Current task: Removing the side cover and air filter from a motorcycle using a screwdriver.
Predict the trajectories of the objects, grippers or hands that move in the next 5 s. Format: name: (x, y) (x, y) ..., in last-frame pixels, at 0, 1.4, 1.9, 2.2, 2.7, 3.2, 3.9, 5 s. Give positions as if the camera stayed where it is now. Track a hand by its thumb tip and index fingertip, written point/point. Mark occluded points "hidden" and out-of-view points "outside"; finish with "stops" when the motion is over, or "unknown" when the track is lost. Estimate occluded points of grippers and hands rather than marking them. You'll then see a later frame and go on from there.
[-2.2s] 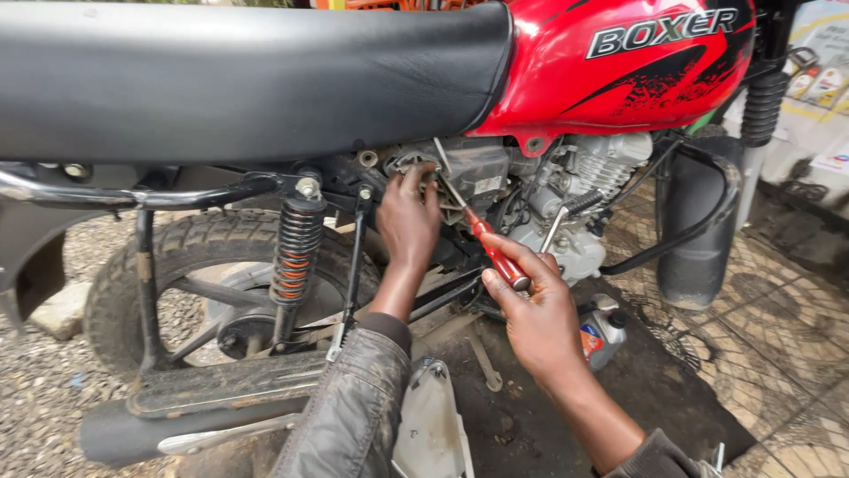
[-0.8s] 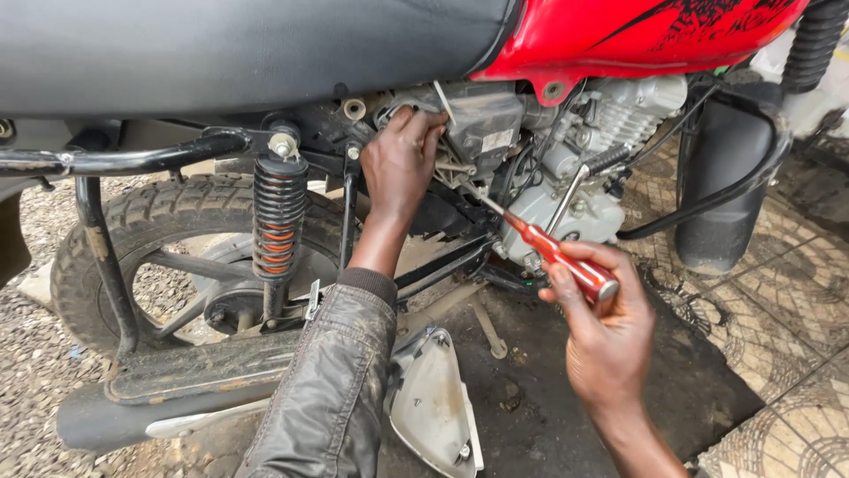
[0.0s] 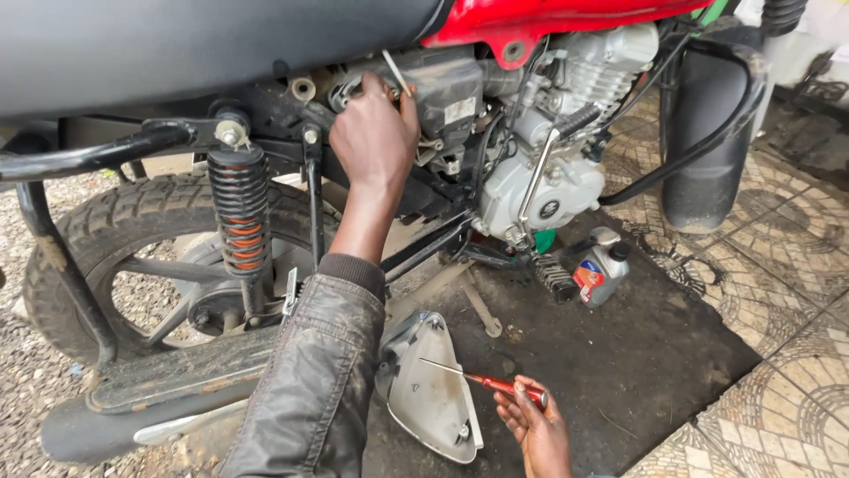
red-handled screwdriver: (488, 381) hidden (491, 409) (486, 407) (475, 402) (451, 395) (444, 404) hidden
left hand: (407, 88)/(380, 99) (390, 88)/(411, 128) (397, 78)/(403, 123) (395, 90)/(417, 108) (455, 201)/(459, 231) (442, 398)/(447, 413) (420, 397)/(429, 401) (428, 287)/(447, 270)

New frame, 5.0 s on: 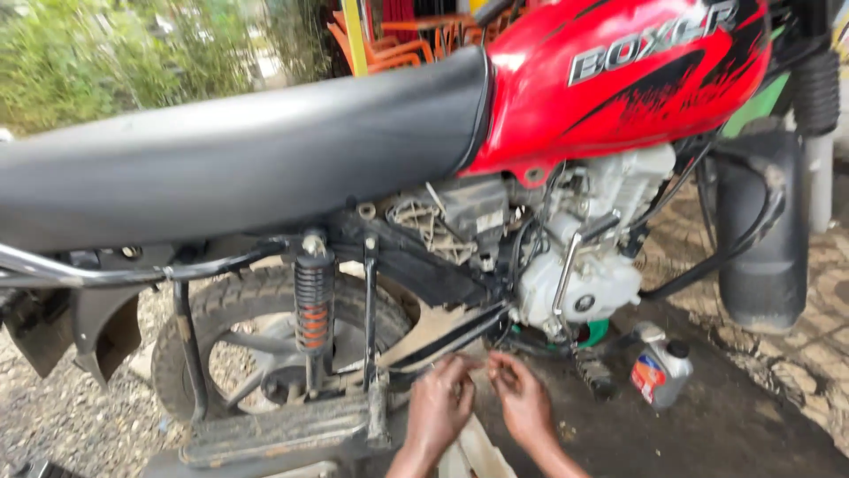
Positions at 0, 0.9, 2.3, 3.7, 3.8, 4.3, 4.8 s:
red-handled screwdriver: hidden outside outside outside outside (490, 465) (529, 336)
ribbed grey air filter cover: (427, 224) (436, 231) (490, 438) outside stops
left hand: (464, 380)/(482, 365) (412, 221)/(404, 204) (474, 415)/(467, 390) (471, 454)/(472, 429) (473, 451)/(472, 424) (466, 349)/(456, 321) (439, 291)/(426, 252)
right hand: (491, 374)/(490, 360) (493, 243)/(453, 263) (517, 461)/(520, 442) outside outside (511, 469)/outside (558, 352)/(557, 340)

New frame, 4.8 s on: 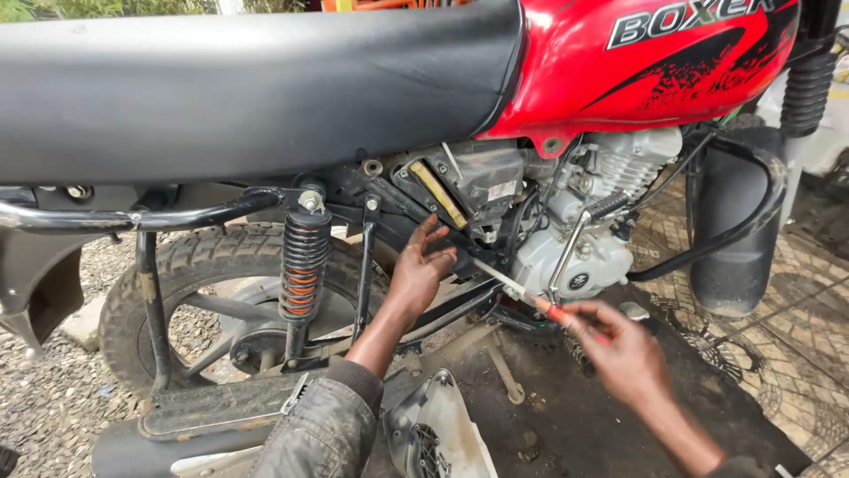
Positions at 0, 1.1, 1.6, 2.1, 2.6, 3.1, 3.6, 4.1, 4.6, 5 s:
red-handled screwdriver: (547, 307) (525, 252) (543, 224) (526, 243) (535, 248) (516, 266) (516, 249) (507, 239) (528, 235) (549, 215)
left hand: (448, 257)/(433, 215) (457, 232)/(452, 220) (456, 231)/(451, 223) (469, 216)/(458, 241) (463, 215)/(460, 242) (466, 215)/(455, 237) (468, 218)/(464, 235) (465, 216)/(463, 236) (463, 217)/(462, 242) (464, 217)/(462, 244)
right hand: (567, 324)/(564, 313) (545, 273)/(542, 265) (572, 229)/(566, 225) (545, 261)/(549, 256) (559, 264)/(556, 256) (529, 295)/(530, 286) (542, 272)/(539, 259) (530, 257)/(535, 255) (553, 238)/(555, 233) (569, 213)/(575, 215)

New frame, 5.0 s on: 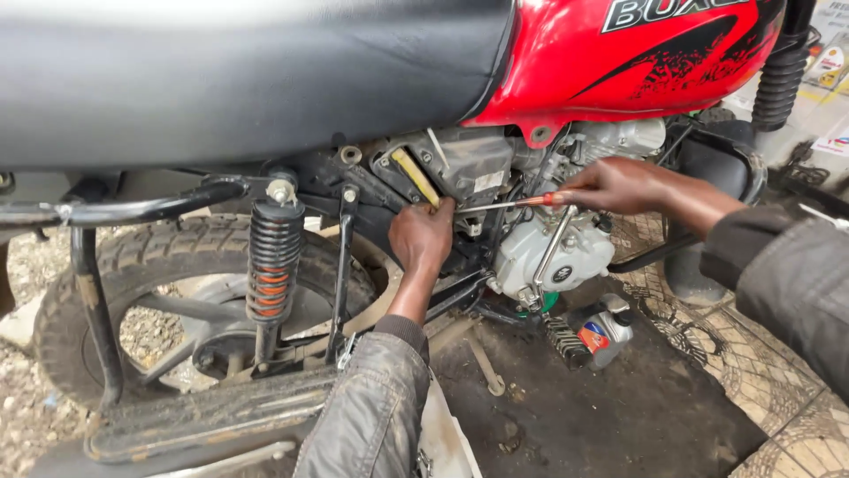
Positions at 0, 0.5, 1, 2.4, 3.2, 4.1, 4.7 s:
red-handled screwdriver: (533, 202) (512, 235) (485, 276) (507, 250) (509, 247) (506, 240) (500, 254)
yellow air filter: (417, 178) (417, 178) (417, 178) (431, 189) (428, 189) (415, 185) (411, 178)
left hand: (442, 203)/(440, 232) (417, 207)/(395, 143) (435, 200)/(403, 137) (437, 209)/(422, 132) (438, 211)/(426, 135) (422, 207)/(421, 174) (457, 202)/(439, 235)
right hand: (552, 200)/(556, 202) (532, 246)/(534, 255) (500, 293)/(482, 308) (528, 261)/(526, 275) (533, 260)/(534, 280) (528, 257)/(525, 261) (515, 268)/(509, 269)

